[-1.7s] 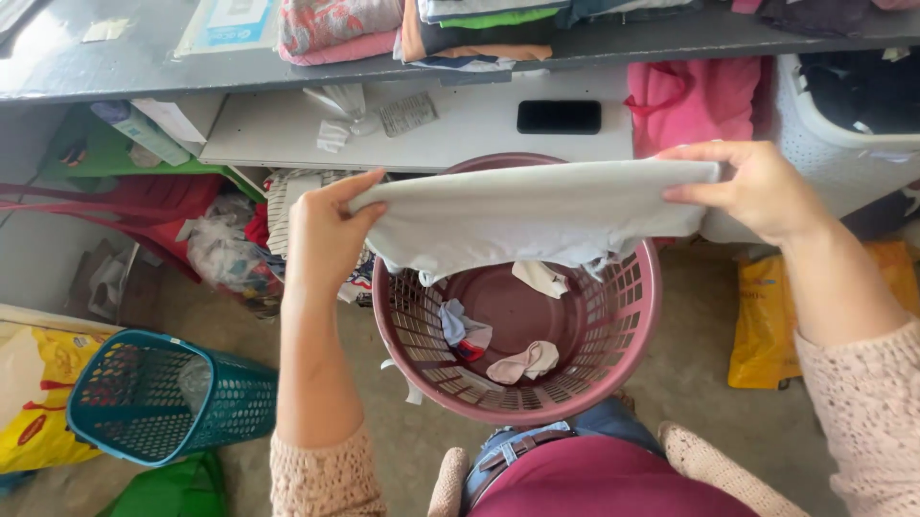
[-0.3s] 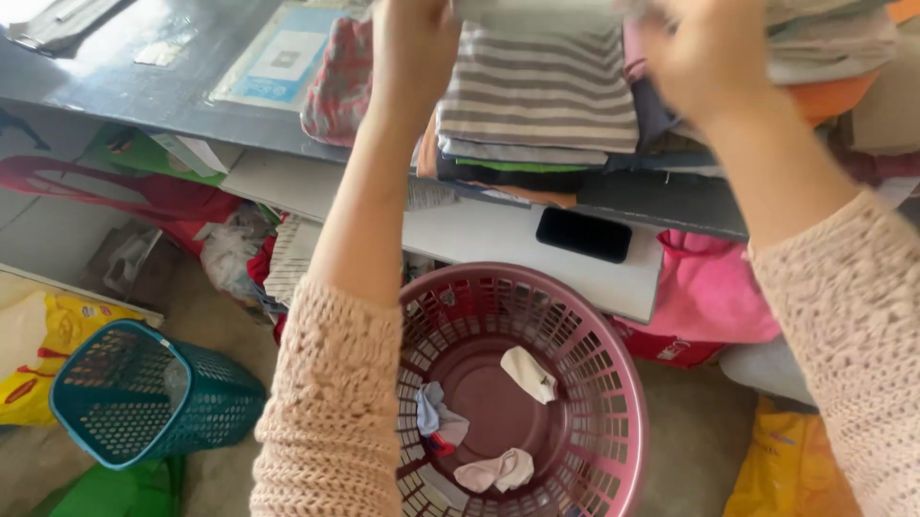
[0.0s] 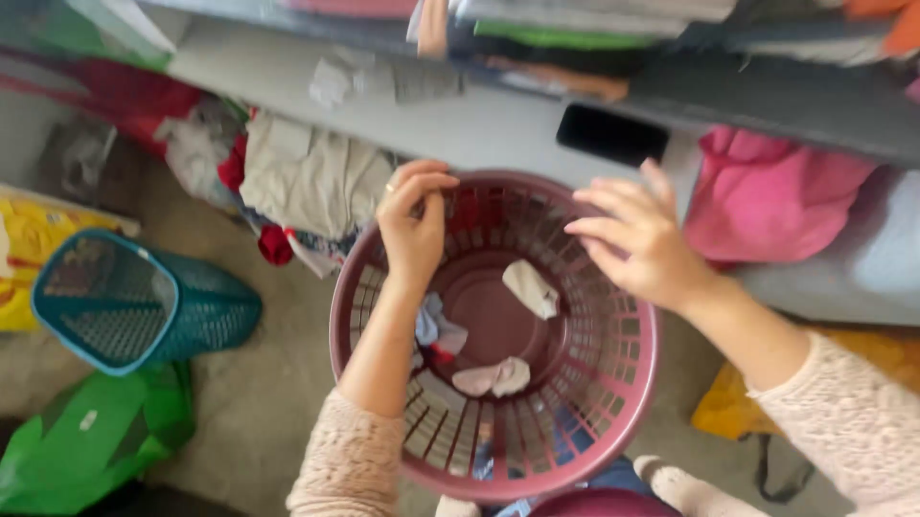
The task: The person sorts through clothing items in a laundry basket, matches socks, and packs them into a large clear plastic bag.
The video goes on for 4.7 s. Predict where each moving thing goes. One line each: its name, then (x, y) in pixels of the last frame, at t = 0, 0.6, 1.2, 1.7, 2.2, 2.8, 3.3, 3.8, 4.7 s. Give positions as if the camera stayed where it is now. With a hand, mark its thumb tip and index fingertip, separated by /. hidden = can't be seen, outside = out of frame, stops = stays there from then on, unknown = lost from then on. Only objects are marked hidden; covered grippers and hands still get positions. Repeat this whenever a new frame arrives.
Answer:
white sock with pink cuff: (530, 289) (502, 295) (468, 332) (544, 357) (767, 444) outside outside outside outside
left hand: (433, 187)/(449, 181) (427, 339)/(419, 323) (477, 327)/(475, 322) (550, 388)/(548, 368) (734, 424)/(725, 421) (893, 430)/(914, 393) (874, 386)/(882, 350) (887, 352)/(911, 323) outside
right hand: (584, 237)/(575, 225) (509, 354)/(507, 344) (479, 318)/(475, 309) (556, 376)/(561, 359) (807, 473)/(782, 451) outside outside/(908, 392) (913, 364)/outside outside

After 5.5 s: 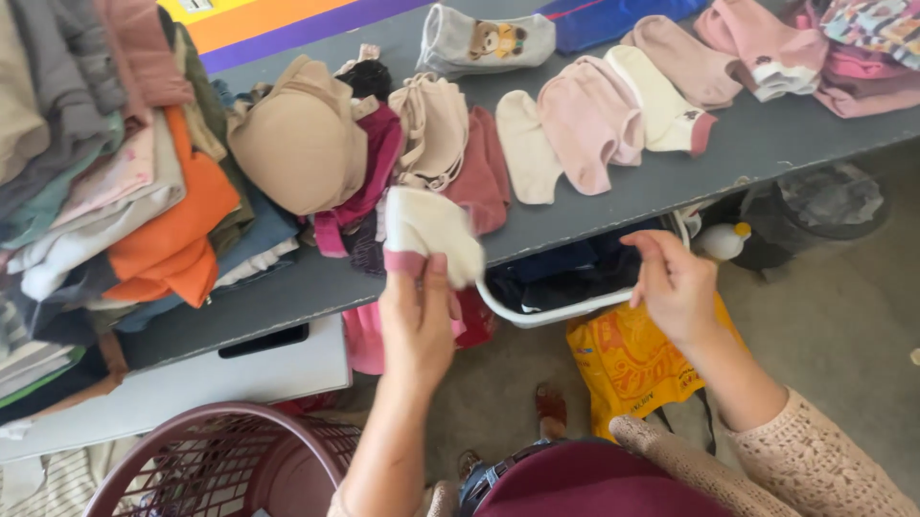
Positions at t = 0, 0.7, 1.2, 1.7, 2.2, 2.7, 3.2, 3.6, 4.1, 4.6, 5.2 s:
white sock with pink cuff: (430, 236) (687, 264) (712, 225) (698, 139) (816, 78) (858, 109) (663, 37) (645, 90) hidden hidden hidden
white sock with pink cuff: (661, 103) (661, 103) (661, 103) (661, 103) (629, 93) (625, 81) (647, 138) stops
left hand: (443, 262)/(447, 259) (632, 218)/(634, 171) (641, 212)/(642, 211) (656, 65)/(652, 61) (653, 155)/(651, 130) (622, 73)/(630, 73) (583, 40)/(585, 44) (586, 70)/(577, 51) (403, 298)/(377, 280) outside outside
right hand: (640, 247)/(625, 243) (712, 256)/(700, 242) (792, 227)/(804, 203) (786, 164)/(770, 153) outside/(908, 78) outside (725, 89)/(716, 67) (701, 138)/(727, 114) (422, 300)/(410, 280) outside outside

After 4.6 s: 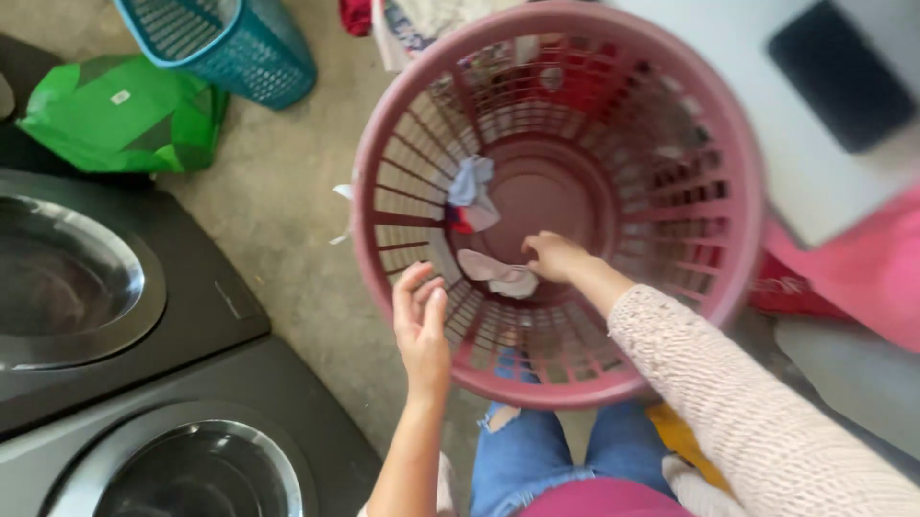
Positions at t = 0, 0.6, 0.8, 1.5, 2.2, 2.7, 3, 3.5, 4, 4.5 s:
pale pink sock: (486, 267) (492, 241) (512, 255) outside outside outside stops
plain white ankle sock: (515, 284) (515, 284) (515, 284) (515, 284) (515, 284) (515, 284) (515, 284) (515, 284) (480, 246) (642, 269)
left hand: (442, 293)/(426, 266) (451, 266)/(433, 236) (493, 241)/(483, 216) outside outside unknown
right hand: (527, 265)/(523, 251) (503, 241)/(498, 241) (550, 258)/(531, 253) outside outside outside outside (507, 238)/(502, 224) (492, 251)/(500, 242) (680, 272)/(674, 250)

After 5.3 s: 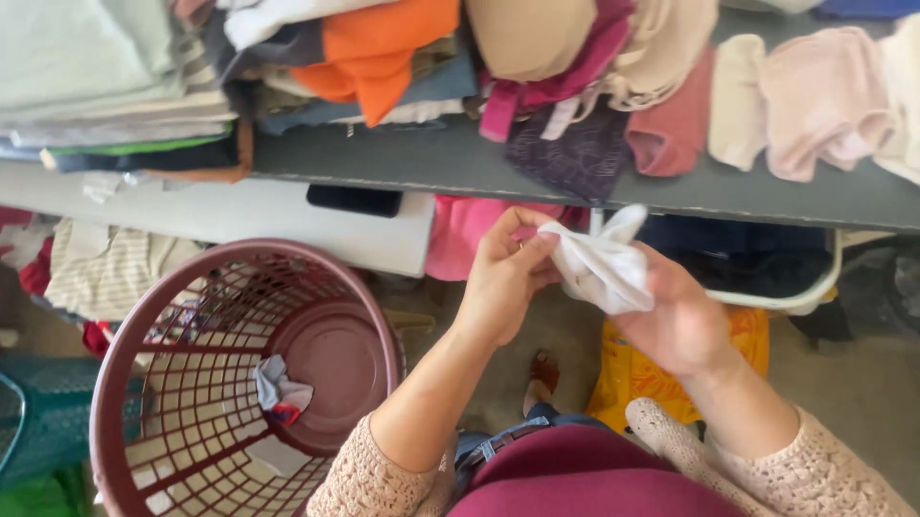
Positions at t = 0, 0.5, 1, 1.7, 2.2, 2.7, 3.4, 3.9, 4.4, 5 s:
plain white ankle sock: (601, 263) (635, 263) (708, 265) (778, 217) (722, 156) (734, 130) stops
blue and red arm sleeve: (282, 389) (282, 389) (282, 389) (282, 389) (282, 389) (282, 389) (270, 398) (292, 401) (317, 376) (464, 376)
left hand: (556, 236)/(556, 228) (608, 230)/(613, 181) (645, 248)/(724, 268) (765, 228)/(781, 140) (736, 115)/(720, 42) (465, 263)/(462, 233) (299, 411)/(284, 399) (317, 382)/(308, 378) (306, 394)/(312, 363) (453, 357)/(460, 351)
right hand: (649, 261)/(601, 245) (680, 278)/(656, 258) (721, 228)/(672, 219) (821, 204)/(819, 202) (734, 163)/(773, 114) (730, 153)/(741, 127) (311, 434)/(307, 424) (325, 416)/(321, 404) (314, 410)/(326, 371) (506, 374)/(503, 359)

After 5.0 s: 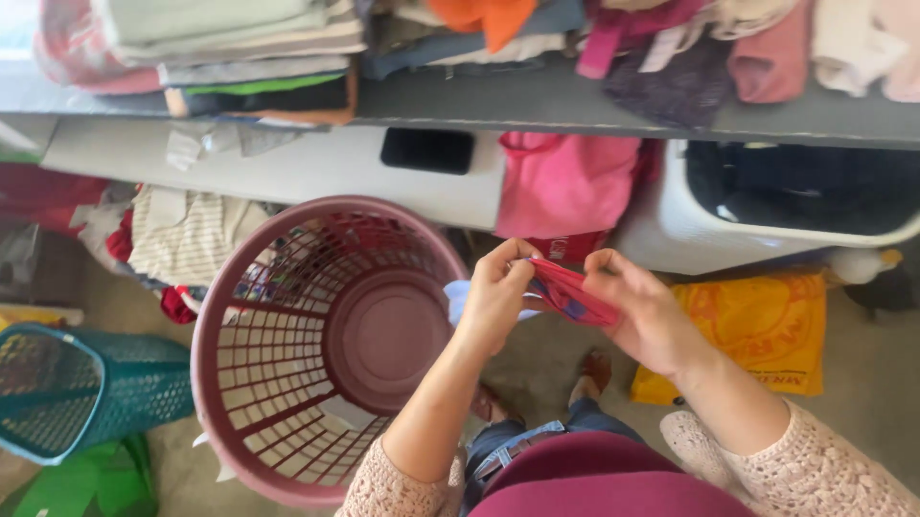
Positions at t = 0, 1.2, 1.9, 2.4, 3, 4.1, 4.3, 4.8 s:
blue and red arm sleeve: (546, 290) (778, 231) (715, 236) (687, 230) (749, 289) outside outside outside
left hand: (537, 269)/(543, 264) (768, 245)/(760, 208) (654, 222)/(655, 179) (660, 239)/(667, 192) (706, 269)/(745, 269) outside outside outside
right hand: (591, 281)/(587, 269) (773, 236)/(763, 221) (719, 231)/(713, 211) (701, 238)/(700, 216) (820, 205)/(763, 209) outside outside outside

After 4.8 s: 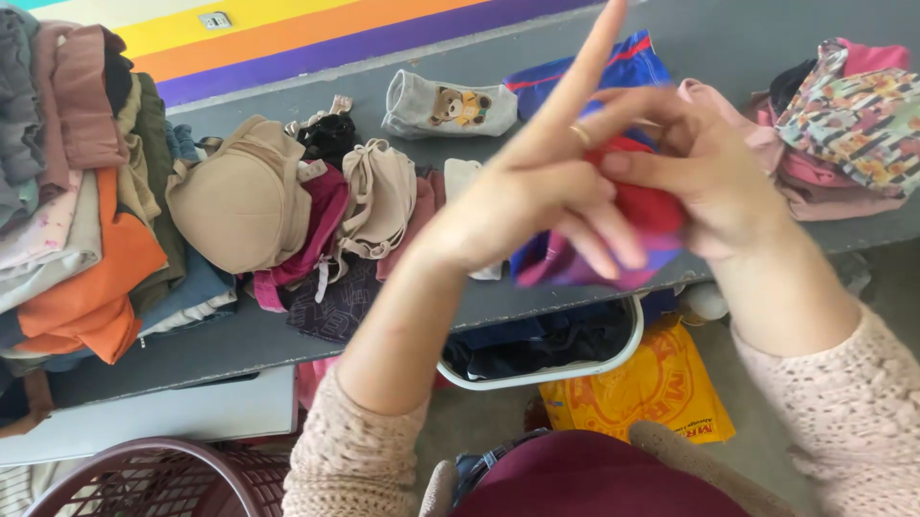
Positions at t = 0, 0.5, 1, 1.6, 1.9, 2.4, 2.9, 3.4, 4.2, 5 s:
blue and red arm sleeve: (611, 215) (651, 33) (585, 85) (469, 162) hidden hidden hidden hidden hidden hidden
printed paper slip: hidden hidden hidden hidden outside outside outside outside outside (181, 404)
left hand: (592, 203)/(611, 28) (534, 97)/(532, 73) (528, 89)/(504, 45) (456, 305)/(425, 265) (329, 494)/(288, 469) outside outside outside outside (216, 372)/(221, 367)
right hand: (630, 146)/(608, 118) outside (638, 53)/(649, 22) (465, 270)/(438, 249) (366, 468)/(336, 459) outside outside outside outside (245, 371)/(194, 370)

